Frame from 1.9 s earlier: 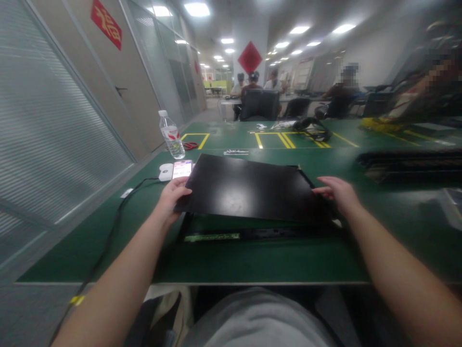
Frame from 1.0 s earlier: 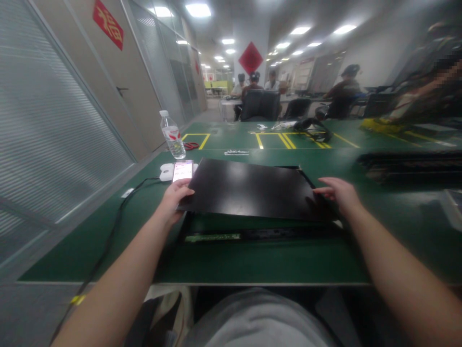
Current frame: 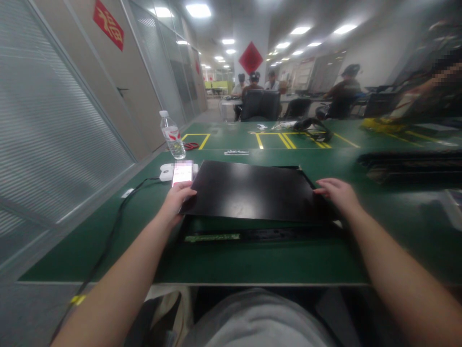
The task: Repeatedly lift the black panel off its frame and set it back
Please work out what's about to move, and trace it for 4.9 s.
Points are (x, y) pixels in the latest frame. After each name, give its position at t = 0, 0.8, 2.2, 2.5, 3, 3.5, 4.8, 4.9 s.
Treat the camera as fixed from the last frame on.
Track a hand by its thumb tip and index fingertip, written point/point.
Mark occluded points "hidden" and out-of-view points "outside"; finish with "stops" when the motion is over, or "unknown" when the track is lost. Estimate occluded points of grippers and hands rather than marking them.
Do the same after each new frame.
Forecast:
left hand: (197, 193)/(194, 184) (200, 192)/(195, 187) (200, 192)/(195, 185) (200, 193)/(194, 185) (200, 193)/(193, 186) (200, 194)/(195, 187) (201, 195)/(197, 194) (202, 196)/(196, 195)

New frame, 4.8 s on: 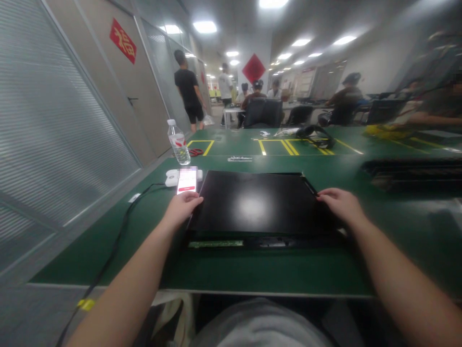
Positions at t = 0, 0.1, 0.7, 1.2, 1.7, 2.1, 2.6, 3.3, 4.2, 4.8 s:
left hand: (205, 200)/(201, 200) (206, 201)/(200, 201) (208, 207)/(199, 207) (208, 208)/(199, 209) (206, 208)/(199, 209) (206, 208)/(200, 209) (200, 206)/(194, 207) (200, 207)/(194, 214) (202, 197)/(196, 201) (205, 195)/(200, 190)

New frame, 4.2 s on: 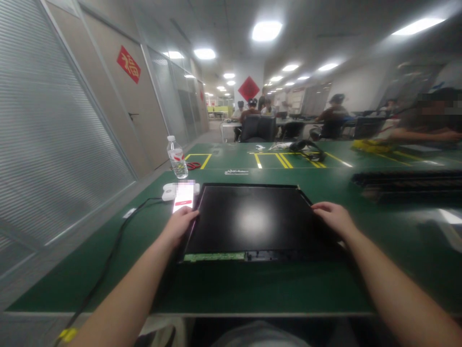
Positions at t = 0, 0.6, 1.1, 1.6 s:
left hand: (200, 212)/(193, 216) (202, 210)/(197, 204) (206, 209)/(205, 207) (201, 215)/(204, 215)

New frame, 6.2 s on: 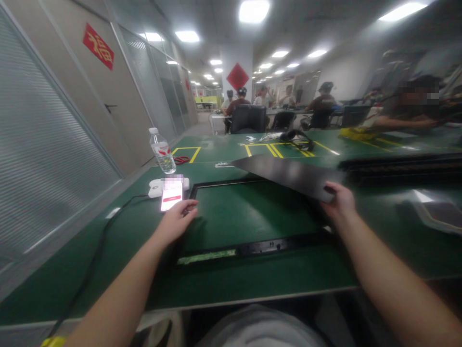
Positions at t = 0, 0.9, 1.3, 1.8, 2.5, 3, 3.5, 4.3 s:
black flat panel: (287, 176) (249, 195) (239, 194) (239, 194) (241, 198) (243, 200) (244, 202) (246, 205)
left hand: (199, 210)/(198, 204) (182, 204)/(187, 194) (177, 200)/(182, 185) (175, 201)/(179, 188) (182, 207)/(180, 197) (188, 209)/(184, 201) (189, 211)/(188, 201) (192, 210)/(189, 207)
right hand: (323, 183)/(328, 179) (305, 192)/(300, 190) (305, 192)/(299, 187) (306, 188)/(301, 184) (306, 188)/(302, 186) (306, 188)/(303, 188) stops

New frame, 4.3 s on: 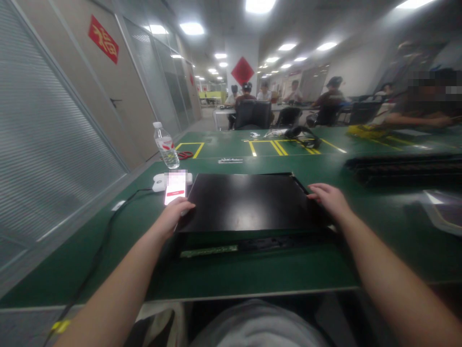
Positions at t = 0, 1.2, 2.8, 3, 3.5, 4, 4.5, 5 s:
left hand: (196, 205)/(193, 202) (204, 207)/(200, 201) (204, 210)/(197, 208) (204, 213)/(198, 211) (205, 211)/(201, 207) (205, 210)/(199, 207) (200, 203)/(203, 194) (202, 206)/(205, 202)

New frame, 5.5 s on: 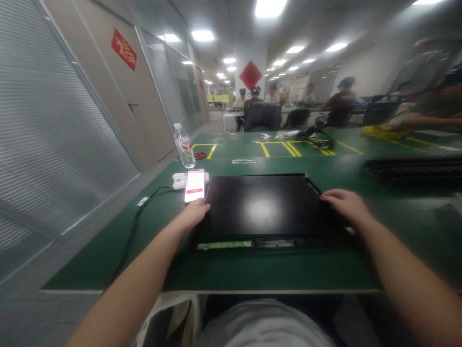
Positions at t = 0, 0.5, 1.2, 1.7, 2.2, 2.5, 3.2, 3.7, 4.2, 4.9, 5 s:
left hand: (212, 206)/(213, 207) (210, 207)/(209, 207) (202, 207)/(201, 208) (210, 207)/(212, 200) (210, 207)/(213, 198) (208, 202)/(214, 191) (211, 205)/(214, 195) (212, 204)/(211, 197) (214, 208)/(211, 203) (213, 208)/(211, 208) (213, 208)/(210, 208)

